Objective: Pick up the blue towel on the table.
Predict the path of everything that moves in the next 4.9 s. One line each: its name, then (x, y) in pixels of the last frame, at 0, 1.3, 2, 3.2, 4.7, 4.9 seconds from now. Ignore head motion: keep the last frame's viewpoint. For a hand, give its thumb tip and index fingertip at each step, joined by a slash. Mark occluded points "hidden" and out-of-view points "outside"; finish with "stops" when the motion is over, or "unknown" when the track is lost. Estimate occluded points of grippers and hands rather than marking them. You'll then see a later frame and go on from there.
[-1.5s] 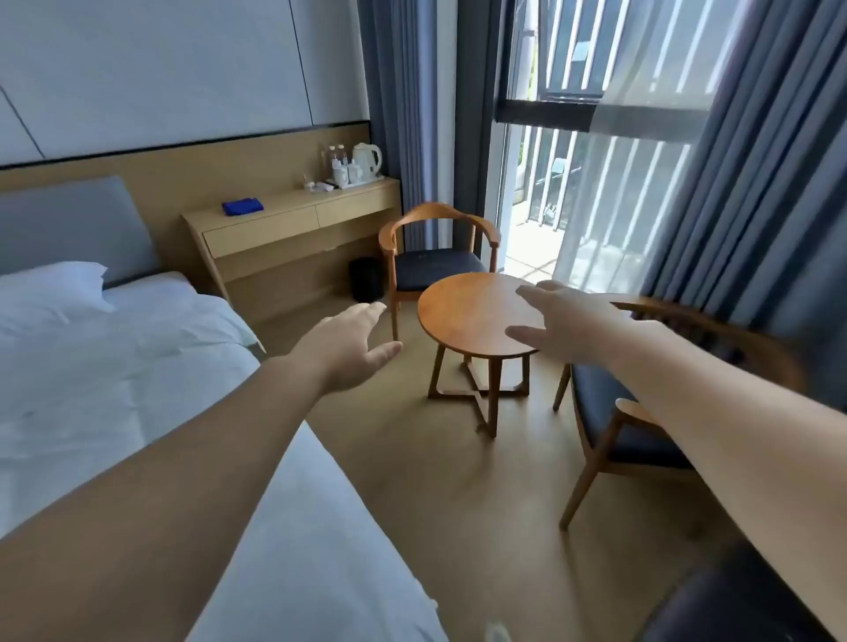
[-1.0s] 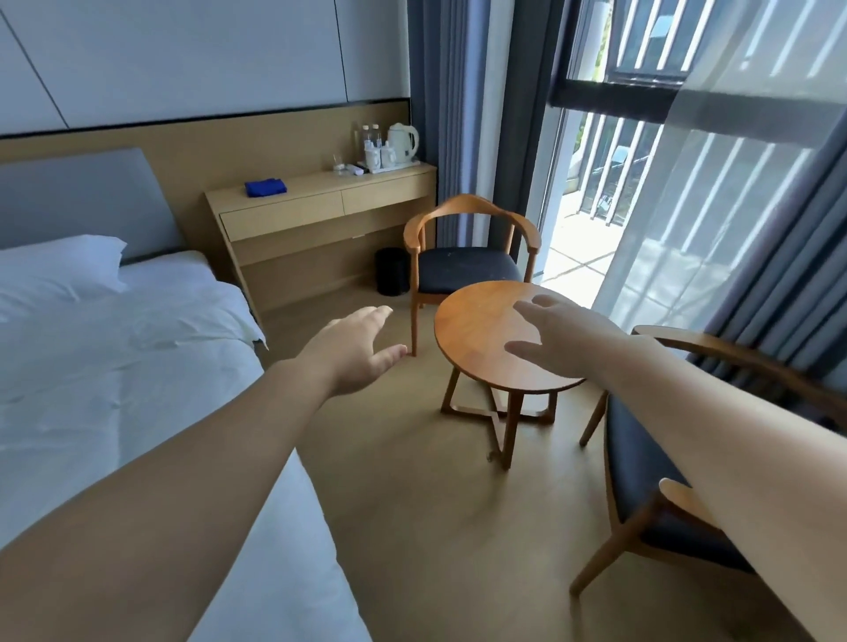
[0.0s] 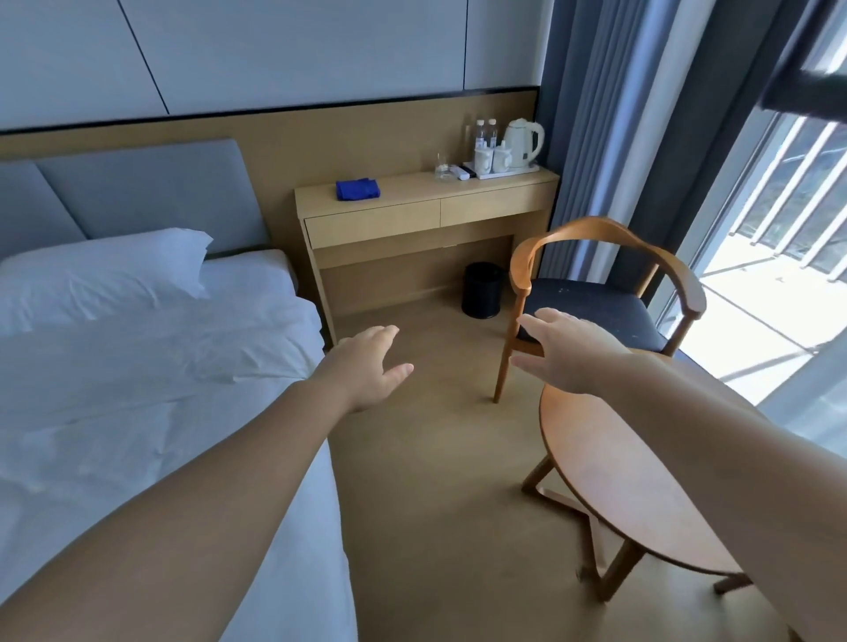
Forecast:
blue towel: (357, 189) (357, 189) (357, 189) (357, 189) (354, 179) (356, 167)
left hand: (410, 362)/(394, 322) (389, 239)/(373, 227) (342, 206)/(334, 198) (343, 174)/(335, 170) (350, 182)/(351, 177) (351, 175)/(352, 167)
right hand: (503, 353)/(512, 320) (444, 229)/(445, 215) (387, 199)/(393, 189) (374, 177)/(375, 172) (369, 177)/(367, 182) (367, 161)/(363, 164)

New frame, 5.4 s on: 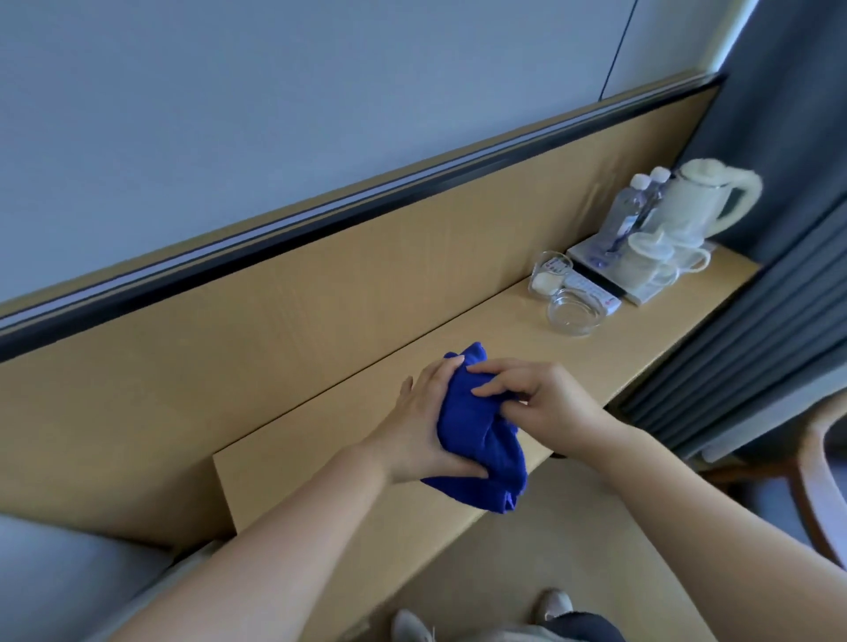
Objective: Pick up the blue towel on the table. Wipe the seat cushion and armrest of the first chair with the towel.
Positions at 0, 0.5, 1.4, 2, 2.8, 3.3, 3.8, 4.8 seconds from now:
blue towel: (476, 430) (711, 539) outside outside outside outside (819, 488) (775, 521)
left hand: (484, 471)/(464, 357) (685, 538)/(646, 438) outside outside outside/(827, 449) (833, 481)/(815, 451) (838, 480)/(813, 451) (831, 478)/(811, 451)
right hand: (507, 405)/(469, 396) (795, 529)/(744, 503) outside outside outside (842, 529)/outside (821, 507)/(815, 470) (792, 561)/(764, 515)

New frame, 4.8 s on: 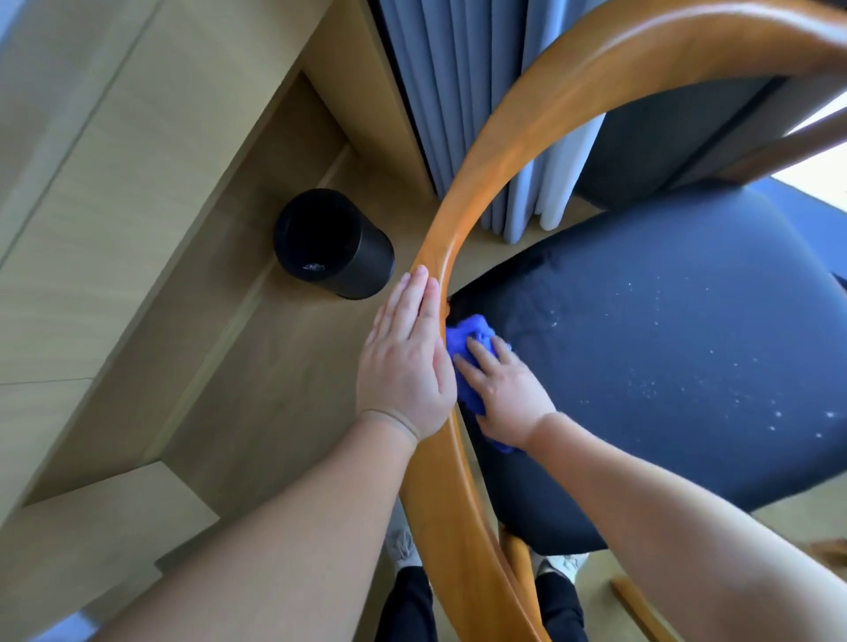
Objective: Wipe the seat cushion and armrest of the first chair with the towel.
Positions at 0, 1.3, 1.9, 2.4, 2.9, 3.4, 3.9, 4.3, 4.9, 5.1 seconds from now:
blue towel: (474, 364) (523, 398) (565, 341) (579, 328) (567, 532) (550, 441) (542, 504) (619, 548) (667, 389) (627, 328)
left hand: (434, 335)/(430, 280) (437, 338)/(433, 280) (436, 334)/(432, 279) (460, 366)/(477, 345) (471, 365)/(482, 360) (475, 450)/(480, 454) (478, 454)/(476, 466) (496, 449)/(492, 447) (588, 153)/(597, 151) (644, 86)/(682, 84)
right hand: (482, 418)/(463, 359) (527, 458)/(510, 390) (583, 390)/(560, 319) (581, 386)/(573, 319) (572, 605)/(546, 524) (576, 508)/(543, 440) (559, 559)/(521, 509) (626, 618)/(604, 536) (648, 462)/(656, 391) (593, 393)/(616, 329)

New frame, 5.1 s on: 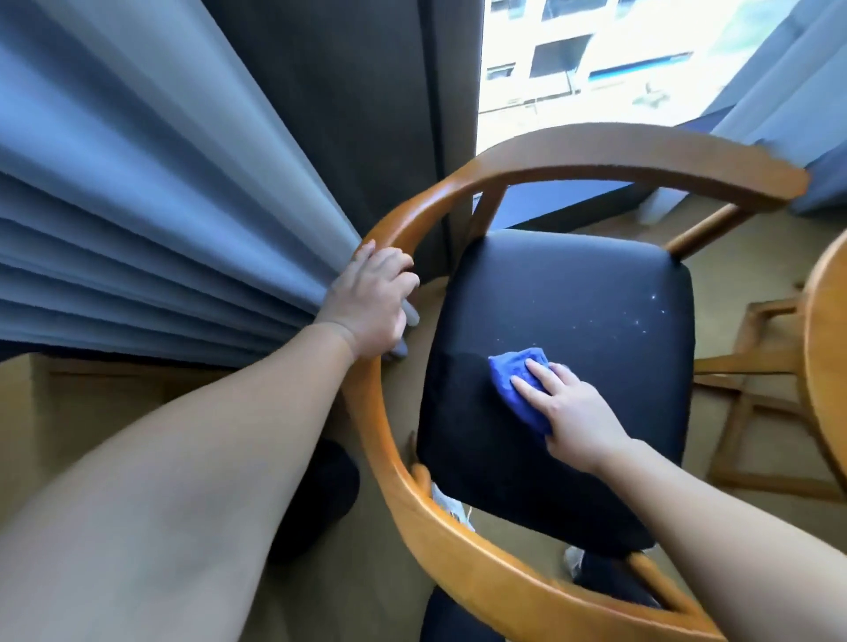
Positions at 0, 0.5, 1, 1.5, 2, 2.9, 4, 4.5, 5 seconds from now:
blue towel: (524, 385) (471, 349) (444, 346) (452, 342) (568, 308) (475, 300) (485, 263) (603, 244) (541, 335)
left hand: (399, 302)/(413, 281) (409, 256)/(421, 219) (459, 228)/(484, 161) (482, 211)/(516, 142) (474, 217)/(519, 144) (488, 200)/(530, 137) (489, 200)/(531, 137) (487, 199)/(528, 135) (482, 197)/(527, 134)
right hand: (551, 441)/(520, 390) (484, 391)/(463, 344) (425, 383)/(428, 341) (457, 369)/(438, 343) (572, 351)/(557, 322) (487, 321)/(463, 306) (497, 284)/(477, 266) (600, 254)/(604, 224) (532, 387)/(532, 346)

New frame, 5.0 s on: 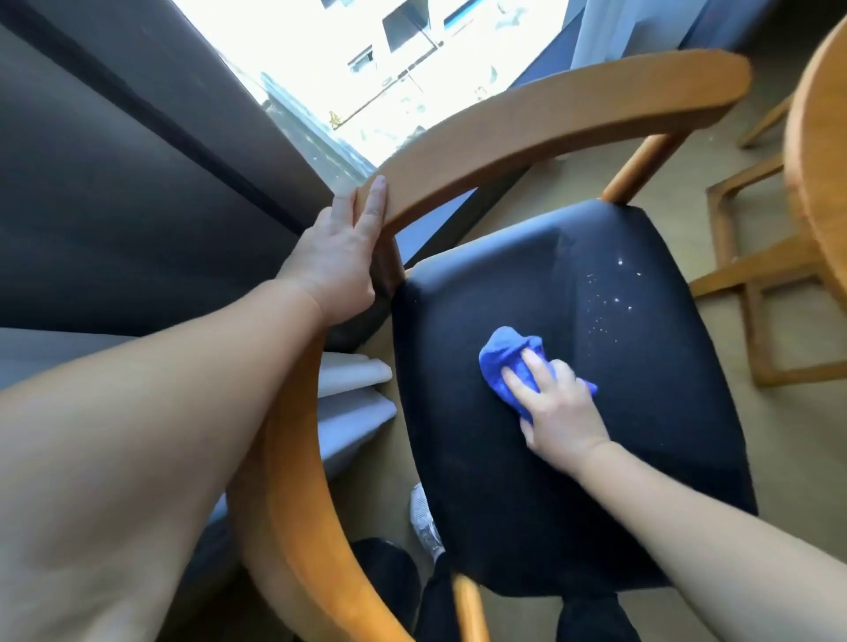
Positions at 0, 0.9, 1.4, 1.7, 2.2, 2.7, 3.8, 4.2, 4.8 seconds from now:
blue towel: (520, 368) (526, 405) (688, 418) (770, 424) (540, 339) (555, 338) (526, 256) (520, 270) (732, 297)
left hand: (367, 263)/(376, 170) (459, 437)/(477, 376) (455, 443)/(476, 384) (454, 440)/(477, 383) (465, 440)/(475, 384) stops
right hand: (540, 435)/(517, 386) (545, 460)/(520, 418) (706, 477)/(689, 418) (760, 436)/(775, 392) (551, 381)/(523, 339) (590, 389)/(555, 353) (542, 296)/(519, 252) (534, 302)/(506, 265) (721, 315)/(720, 273)

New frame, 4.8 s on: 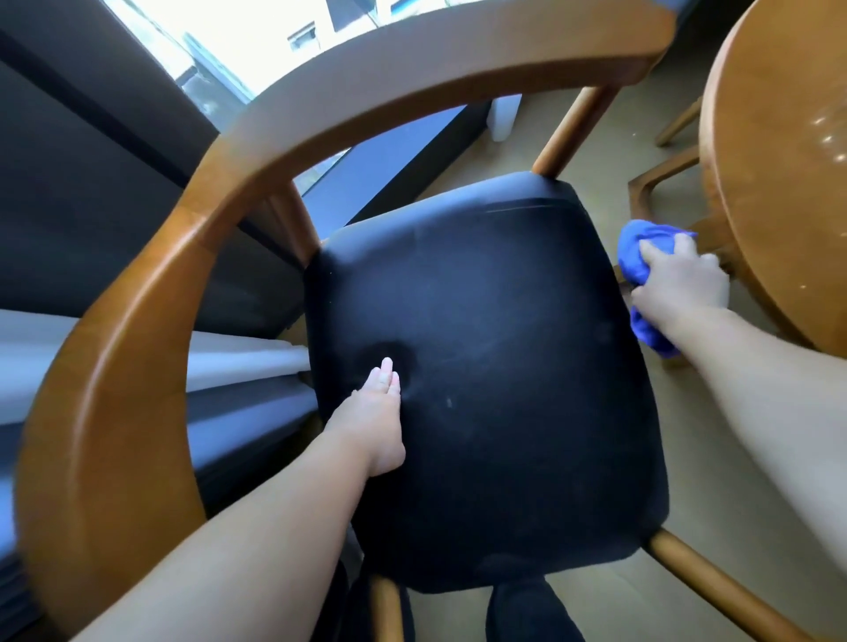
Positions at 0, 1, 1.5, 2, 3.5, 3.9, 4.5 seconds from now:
blue towel: (648, 273) (574, 219) (515, 275) (466, 442) hidden outside outside
left hand: (383, 432)/(392, 368) (377, 428)/(393, 365) (362, 436)/(386, 375) (332, 477)/(351, 461) unknown
right hand: (638, 291)/(638, 250) (575, 236)/(565, 195) (525, 308)/(515, 241) (481, 486)/(447, 441) unknown

